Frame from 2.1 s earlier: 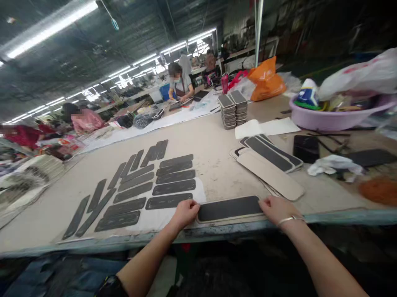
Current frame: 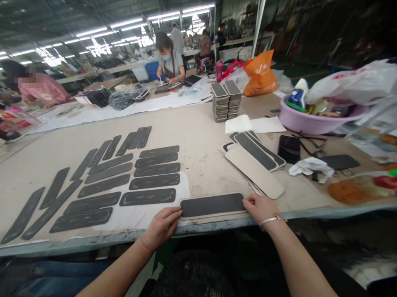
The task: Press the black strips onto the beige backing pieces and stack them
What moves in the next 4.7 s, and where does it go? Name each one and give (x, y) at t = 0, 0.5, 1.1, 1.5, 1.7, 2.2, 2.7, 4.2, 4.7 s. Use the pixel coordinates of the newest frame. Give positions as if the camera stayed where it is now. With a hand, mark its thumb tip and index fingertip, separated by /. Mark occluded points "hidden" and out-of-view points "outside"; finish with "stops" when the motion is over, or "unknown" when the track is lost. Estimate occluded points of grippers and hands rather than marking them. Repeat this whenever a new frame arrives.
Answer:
left hand: (176, 219)/(184, 213) (176, 219)/(184, 213) (176, 219)/(183, 212) (176, 219)/(182, 213) (177, 218)/(182, 213) (176, 219)/(183, 214) (177, 219)/(183, 215) (190, 226)/(194, 207) (189, 210)/(193, 197)
right hand: (245, 201)/(247, 206) (245, 202)/(247, 207) (245, 201)/(246, 205) (245, 200)/(246, 205) (245, 200)/(246, 205) (224, 204)/(223, 192) (217, 216)/(221, 195) (204, 228)/(209, 200) (236, 204)/(238, 188)

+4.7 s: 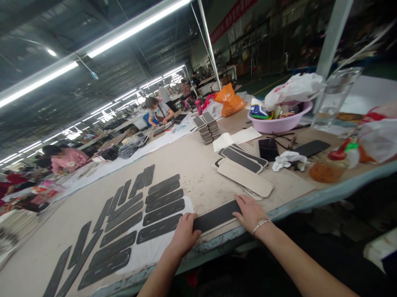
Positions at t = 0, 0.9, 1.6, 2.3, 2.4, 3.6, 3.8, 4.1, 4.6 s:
black strip on beige backing: (217, 217) (212, 215) (213, 216) (213, 215) (214, 215) (216, 219) (215, 215) (219, 206) (212, 194)
left hand: (197, 230)/(198, 216) (187, 225)/(190, 222) (192, 229)/(195, 225) (193, 233)/(194, 223) (194, 233)/(195, 224) (197, 232)/(198, 228) (191, 223)/(193, 222) (189, 203)/(191, 209) (213, 188)/(215, 186)
right hand: (236, 212)/(234, 197) (235, 197)/(234, 202) (236, 195)/(238, 201) (235, 195)/(236, 200) (236, 193)/(240, 202) (238, 193)/(237, 200) (240, 195)/(238, 196) (241, 194)/(241, 197) (231, 196)/(231, 196)

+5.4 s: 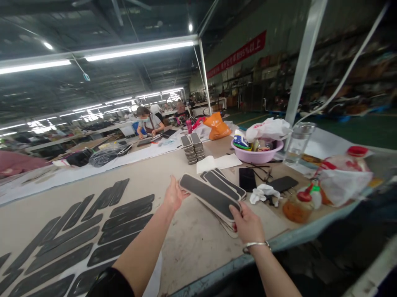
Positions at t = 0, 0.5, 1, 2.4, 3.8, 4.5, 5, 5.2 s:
black strip on beige backing: (210, 196) (230, 184) stops
black strip: (115, 249) (115, 249) (115, 249) hidden (183, 255) stops
beige backing piece: (221, 204) (220, 201) (222, 211) (183, 257) (187, 267) stops
left hand: (177, 178)/(184, 180) (211, 209)/(208, 200) (138, 281)/(141, 279) unknown
right hand: (232, 205)/(232, 203) (228, 226)/(234, 206) (231, 218)/(229, 214) (196, 257)/(192, 244) (211, 232)/(214, 234) stops

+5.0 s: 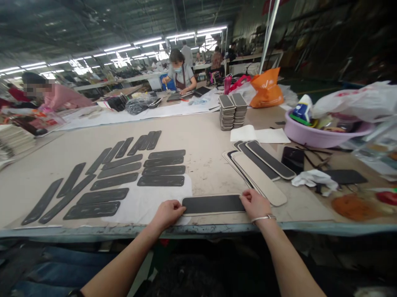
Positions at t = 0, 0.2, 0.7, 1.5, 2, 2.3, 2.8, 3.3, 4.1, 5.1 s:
beige backing piece: (213, 213) (213, 213) (213, 213) (213, 213) (213, 213) (213, 213) (216, 207) (212, 207) (213, 207) (210, 206)
left hand: (184, 208)/(181, 214) (184, 208)/(180, 214) (184, 210)/(180, 212) (181, 215)/(187, 211) (181, 216)/(187, 212) (181, 216)/(187, 213) (182, 216)/(187, 213) (181, 215)/(185, 213) (194, 218)/(196, 202) (189, 197)/(189, 195)
right hand: (243, 196)/(244, 196) (242, 196)/(244, 197) (241, 196)/(243, 198) (242, 195)/(244, 197) (241, 197)/(243, 197) (242, 196)/(244, 194) (194, 227)/(199, 202) (227, 215)/(238, 198) (227, 215)/(238, 198) (243, 199)/(239, 203)

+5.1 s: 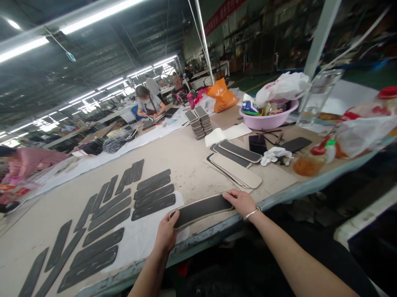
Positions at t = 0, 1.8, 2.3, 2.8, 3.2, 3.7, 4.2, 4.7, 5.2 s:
black strip: (202, 210) (235, 155) (239, 154) stops
beige backing piece: (202, 212) (236, 157) (239, 155) stops
black strip: (153, 207) (153, 207) (153, 207) (153, 207) (149, 209) (153, 194) (189, 192) (200, 197) (205, 209)
beige backing piece: (236, 171) (236, 171) (234, 170) (222, 179) (206, 212) (198, 210) stops
left hand: (180, 211)/(181, 210) (192, 218)/(195, 215) (192, 220)/(195, 216) (171, 208)/(172, 206) (173, 204)/(174, 207) (156, 193)/(158, 194) (159, 195)/(158, 193) (169, 206)/(168, 207) (179, 217)/(179, 223)
right hand: (225, 194)/(225, 199) (252, 164)/(253, 159) (241, 184)/(249, 170) (234, 188)/(233, 169) (233, 210)/(219, 201) (213, 211)/(207, 203) (217, 196)/(215, 199) (230, 194)/(233, 200) (233, 201)/(238, 208)

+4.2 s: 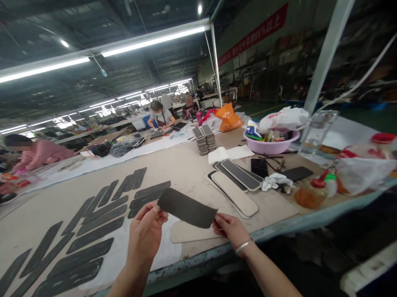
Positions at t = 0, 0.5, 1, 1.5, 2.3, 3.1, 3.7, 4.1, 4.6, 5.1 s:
black strip: (187, 208) (196, 215) (200, 229) (203, 228) (202, 228) (203, 228) (201, 230) (203, 230) (205, 228) (206, 227)
beige backing piece: (194, 233) (194, 233) (194, 233) (192, 230) (193, 227) (191, 227) (186, 227) (189, 228) (193, 224) (196, 222)
left hand: (159, 206)/(158, 204) (165, 219)/(164, 221) (172, 233)/(172, 241) (173, 233)/(172, 241) (173, 234)/(171, 242) (174, 233)/(174, 226) (172, 235)/(173, 232) (195, 224)/(197, 222) stops
right hand: (214, 216)/(212, 218) (227, 216)/(231, 223) (230, 224)/(235, 232) (229, 223)/(236, 233) (230, 223)/(235, 231) (229, 223)/(236, 233) (228, 223)/(236, 232) stops

